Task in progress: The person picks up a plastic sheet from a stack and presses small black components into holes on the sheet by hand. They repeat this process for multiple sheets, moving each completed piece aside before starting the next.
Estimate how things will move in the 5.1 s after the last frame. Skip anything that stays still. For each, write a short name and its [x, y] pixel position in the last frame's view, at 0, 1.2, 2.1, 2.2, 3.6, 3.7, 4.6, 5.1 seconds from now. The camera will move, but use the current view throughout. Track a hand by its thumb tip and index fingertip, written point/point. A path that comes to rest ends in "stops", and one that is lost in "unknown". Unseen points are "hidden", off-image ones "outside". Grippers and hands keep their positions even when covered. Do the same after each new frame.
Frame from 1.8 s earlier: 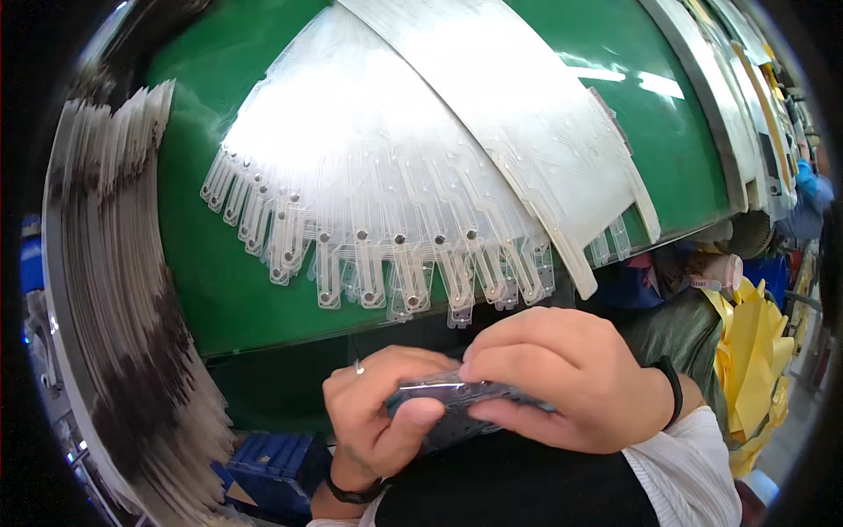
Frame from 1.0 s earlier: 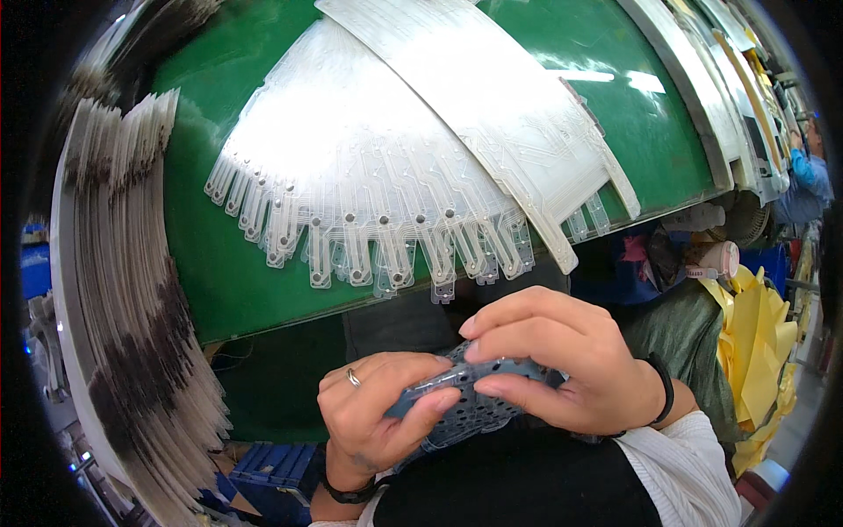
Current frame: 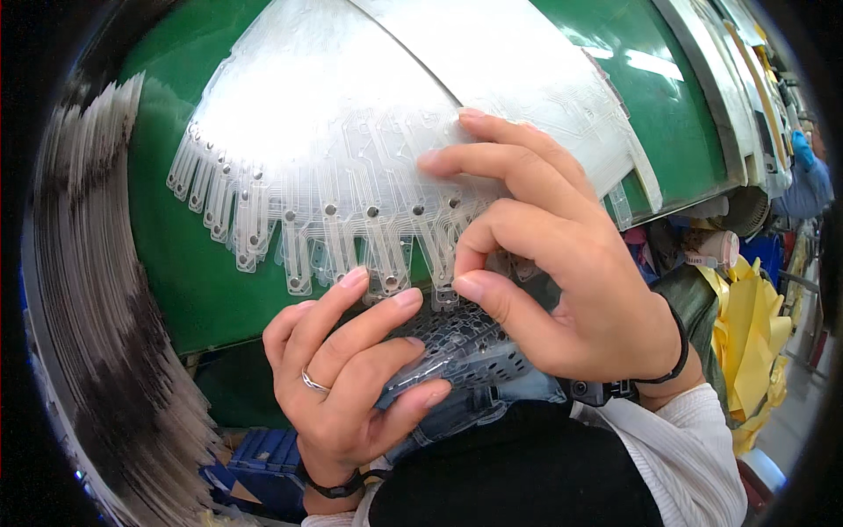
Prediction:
clear backing film with black dots: [461, 362] [456, 361] [487, 356] [487, 356] [492, 344] [492, 344] [489, 343] [478, 378]
left hand: [456, 387]/[394, 353] [457, 394]/[394, 359] [495, 401]/[453, 363] [498, 402]/[455, 364] [491, 372]/[414, 341] [491, 374]/[414, 343] [486, 368]/[414, 342] [467, 386]/[430, 365]
right hand: [480, 277]/[493, 276] [477, 269]/[481, 270] [494, 400]/[501, 384] [500, 401]/[506, 388] [506, 256]/[520, 257] [503, 259]/[519, 257] [501, 266]/[513, 247] [496, 362]/[511, 314]

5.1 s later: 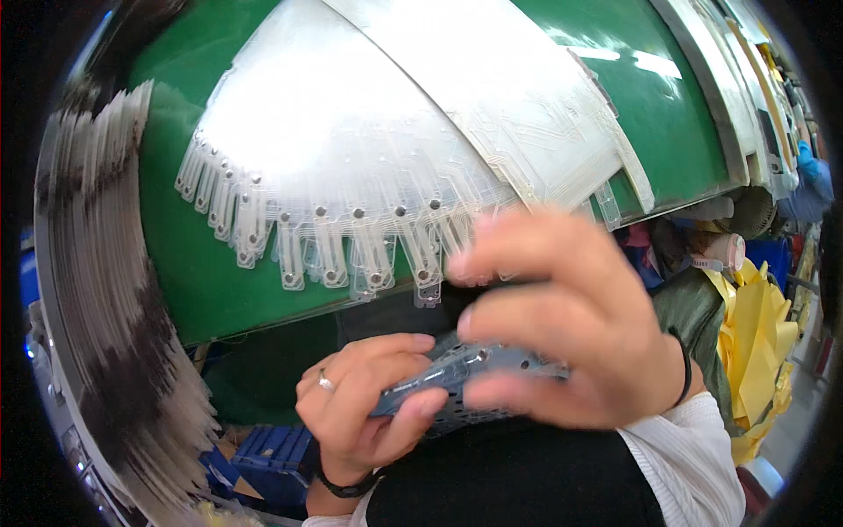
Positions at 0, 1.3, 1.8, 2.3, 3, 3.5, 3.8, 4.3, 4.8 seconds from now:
clear backing film with black dots: [464, 375] [488, 382] [518, 335] [512, 333] [511, 335] [512, 334] [512, 334] [462, 348] [505, 376]
left hand: [453, 383]/[418, 362] [485, 377]/[456, 362] [516, 352]/[454, 342] [513, 369]/[437, 339] [510, 370]/[436, 342] unknown
right hand: [478, 360]/[488, 312] [520, 375]/[529, 356] [523, 223]/[532, 220] [511, 216]/[522, 218] [504, 213]/[512, 209] [505, 215]/[512, 207] [504, 218]/[512, 209] [489, 360]/[489, 345] [551, 331]/[566, 318]

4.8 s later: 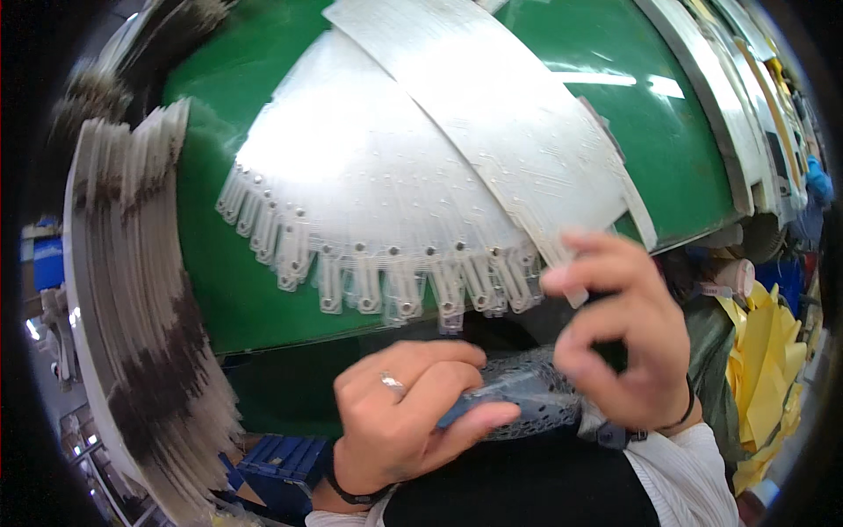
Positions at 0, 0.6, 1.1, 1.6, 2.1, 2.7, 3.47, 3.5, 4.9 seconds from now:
clear backing film with black dots: [514, 395] [514, 367] [507, 365] [501, 360] [499, 362] [506, 363] [518, 370] [519, 370] [481, 388]
squared stack of translucent plastic circuit sheets: [487, 105] [487, 105] [487, 105] [487, 105] [487, 105] [487, 105] [491, 93] [489, 93] [459, 77]
left hand: [519, 408]/[466, 385] [509, 373]/[440, 356] [500, 377]/[433, 355] [501, 381]/[432, 357] [496, 383]/[428, 358] [496, 384]/[426, 363] [502, 360]/[473, 348] [503, 358]/[474, 347] [461, 364]/[443, 348]
right hand: [556, 356]/[569, 345] [536, 293]/[545, 289] [531, 295]/[542, 293] [525, 288]/[534, 286] [519, 292]/[529, 287] [531, 286]/[542, 238] [555, 283]/[576, 248] [555, 279]/[575, 245] [514, 247]/[505, 257]

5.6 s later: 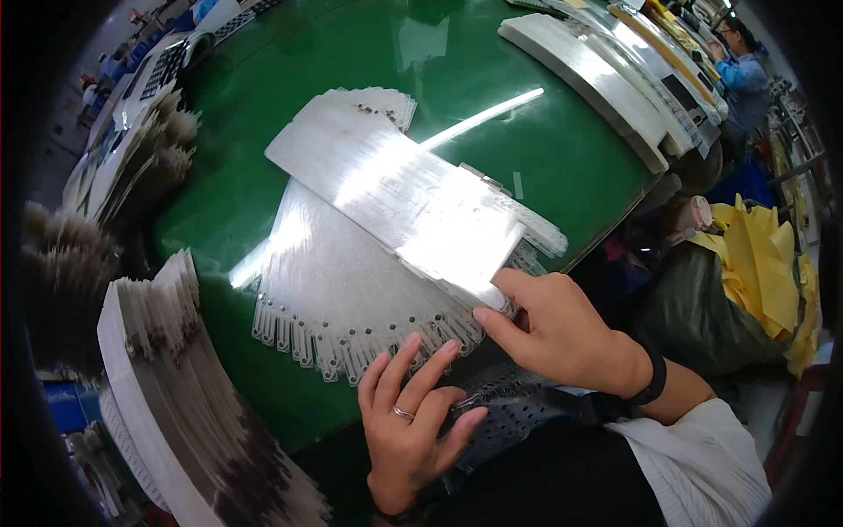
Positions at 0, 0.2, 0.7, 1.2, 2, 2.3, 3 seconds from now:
clear backing film with black dots: [501, 408] [510, 399] [517, 392] [514, 392] [533, 386] [535, 375] [548, 356]
squared stack of translucent plastic circuit sheets: [395, 191] [393, 190] [402, 191] [402, 186] [401, 191] [409, 185] [418, 181]
left hand: [483, 406]/[457, 400] [493, 395]/[468, 389] [493, 398]/[469, 390] [488, 397]/[467, 386] [512, 381]/[487, 369] [510, 372]/[484, 363] [528, 350]/[500, 342]
right hand: [484, 316]/[499, 310] [490, 315]/[508, 308] [503, 314]/[503, 305] [508, 294]/[506, 300] [511, 286]/[517, 282] [519, 279]/[524, 264] [535, 256]/[530, 250]

